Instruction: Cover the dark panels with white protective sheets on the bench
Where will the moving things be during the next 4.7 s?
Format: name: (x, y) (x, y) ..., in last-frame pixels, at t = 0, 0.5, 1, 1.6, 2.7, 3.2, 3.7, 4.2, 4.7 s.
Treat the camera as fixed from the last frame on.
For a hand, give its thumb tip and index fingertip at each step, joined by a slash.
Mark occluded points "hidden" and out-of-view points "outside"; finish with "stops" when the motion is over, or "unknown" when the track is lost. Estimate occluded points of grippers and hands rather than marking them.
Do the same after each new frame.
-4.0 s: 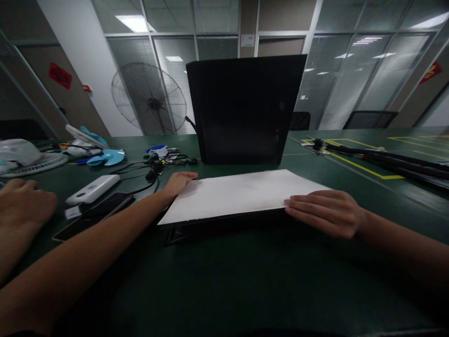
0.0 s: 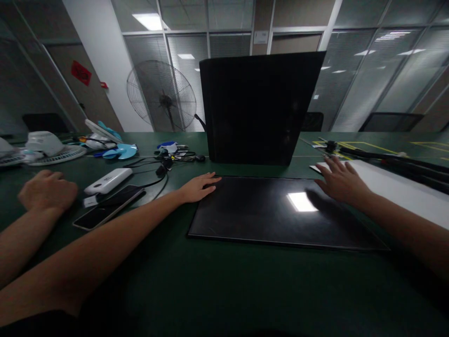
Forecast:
dark glossy panel: (270, 211) (274, 208) (268, 207) (269, 237) stops
translucent white sheet: (396, 190) (407, 187) (414, 185) (314, 202) (267, 208) stops
translucent white sheet: hidden hidden hidden (408, 192) (391, 191) (381, 189) (370, 187) (361, 200) hidden
left hand: (214, 188)/(220, 178) (220, 176)/(218, 184) (214, 179)/(211, 183) (214, 178)/(211, 184) (207, 184)/(211, 177) (207, 185)/(211, 178) (206, 184)/(211, 178) (211, 183)/(213, 177) (211, 183)/(213, 177)

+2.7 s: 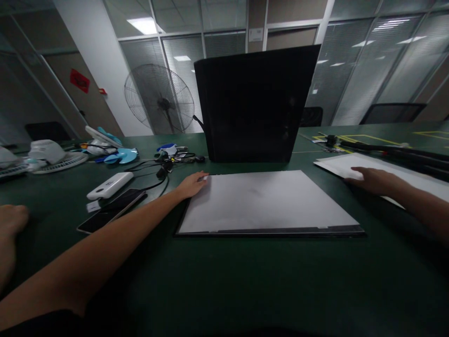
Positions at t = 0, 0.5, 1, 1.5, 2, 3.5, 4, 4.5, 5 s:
translucent white sheet: (393, 181) (382, 179) (370, 177) (357, 189) hidden (292, 210) (283, 209) (260, 203) (250, 203)
left hand: (205, 182)/(208, 175) (204, 184)/(209, 177) (204, 183)/(209, 176) (208, 182)/(211, 175) (208, 182)/(210, 175) (215, 183)/(211, 176) (213, 184)/(210, 176) (211, 185)/(210, 177) (205, 182)/(208, 177)

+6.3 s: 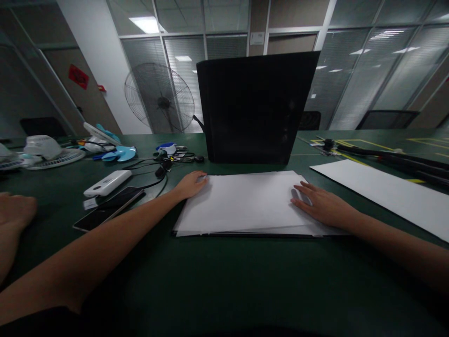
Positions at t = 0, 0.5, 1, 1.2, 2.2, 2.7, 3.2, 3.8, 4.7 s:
translucent white sheet: (386, 190) (386, 190) (386, 190) (386, 190) (386, 190) (388, 189) (389, 189) (318, 201) (277, 214)
right hand: (292, 201)/(294, 188) (289, 207)/(294, 196) (291, 239)/(275, 204) (292, 238)/(276, 207) (300, 202)/(290, 183) unknown

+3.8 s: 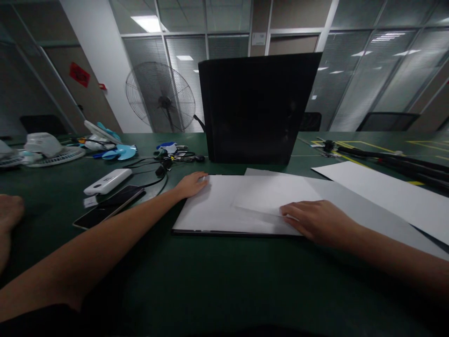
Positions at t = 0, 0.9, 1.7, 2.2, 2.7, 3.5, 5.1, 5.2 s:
translucent white sheet: (316, 202) (275, 214) (261, 206) (260, 206) (259, 206) stops
opaque white sheet: (389, 192) (389, 192) (389, 192) (389, 192) (389, 192) (389, 192) (380, 195) (379, 195)
right hand: (289, 222)/(281, 217) (292, 244)/(271, 213) (294, 238)/(272, 210) (296, 234)/(276, 203) (297, 234)/(275, 207) (302, 197)/(303, 187) unknown

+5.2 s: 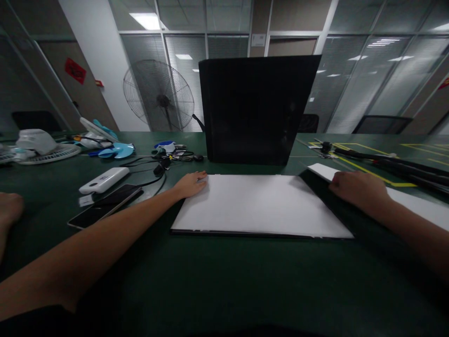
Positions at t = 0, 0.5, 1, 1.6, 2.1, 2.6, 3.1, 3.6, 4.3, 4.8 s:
opaque white sheet: (382, 193) (303, 203) (285, 204) (265, 206) (257, 207) (261, 206) (261, 206) (262, 205) (255, 203) (263, 201)
right hand: (326, 184)/(333, 189) (290, 236)/(271, 213) (292, 204)/(287, 199) (294, 205)/(286, 188) (305, 191)/(306, 185) (307, 188)/(306, 183) (308, 187)/(305, 181) (309, 186)/(306, 180) (294, 241)/(271, 208) (297, 236)/(282, 232)

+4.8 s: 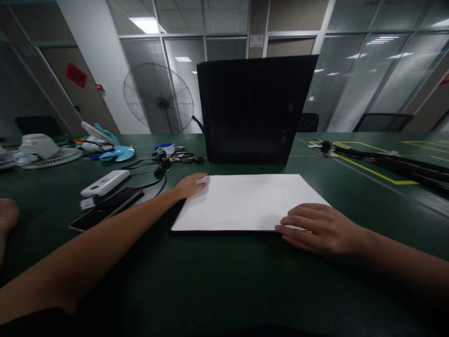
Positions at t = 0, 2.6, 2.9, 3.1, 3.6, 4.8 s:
dark glossy panel: hidden hidden (381, 168) (382, 168) hidden (254, 201)
left hand: (205, 184)/(207, 176) (207, 181)/(208, 175) (207, 181)/(209, 175) (208, 181)/(210, 175) (209, 168)/(211, 170) (218, 186)/(212, 175)

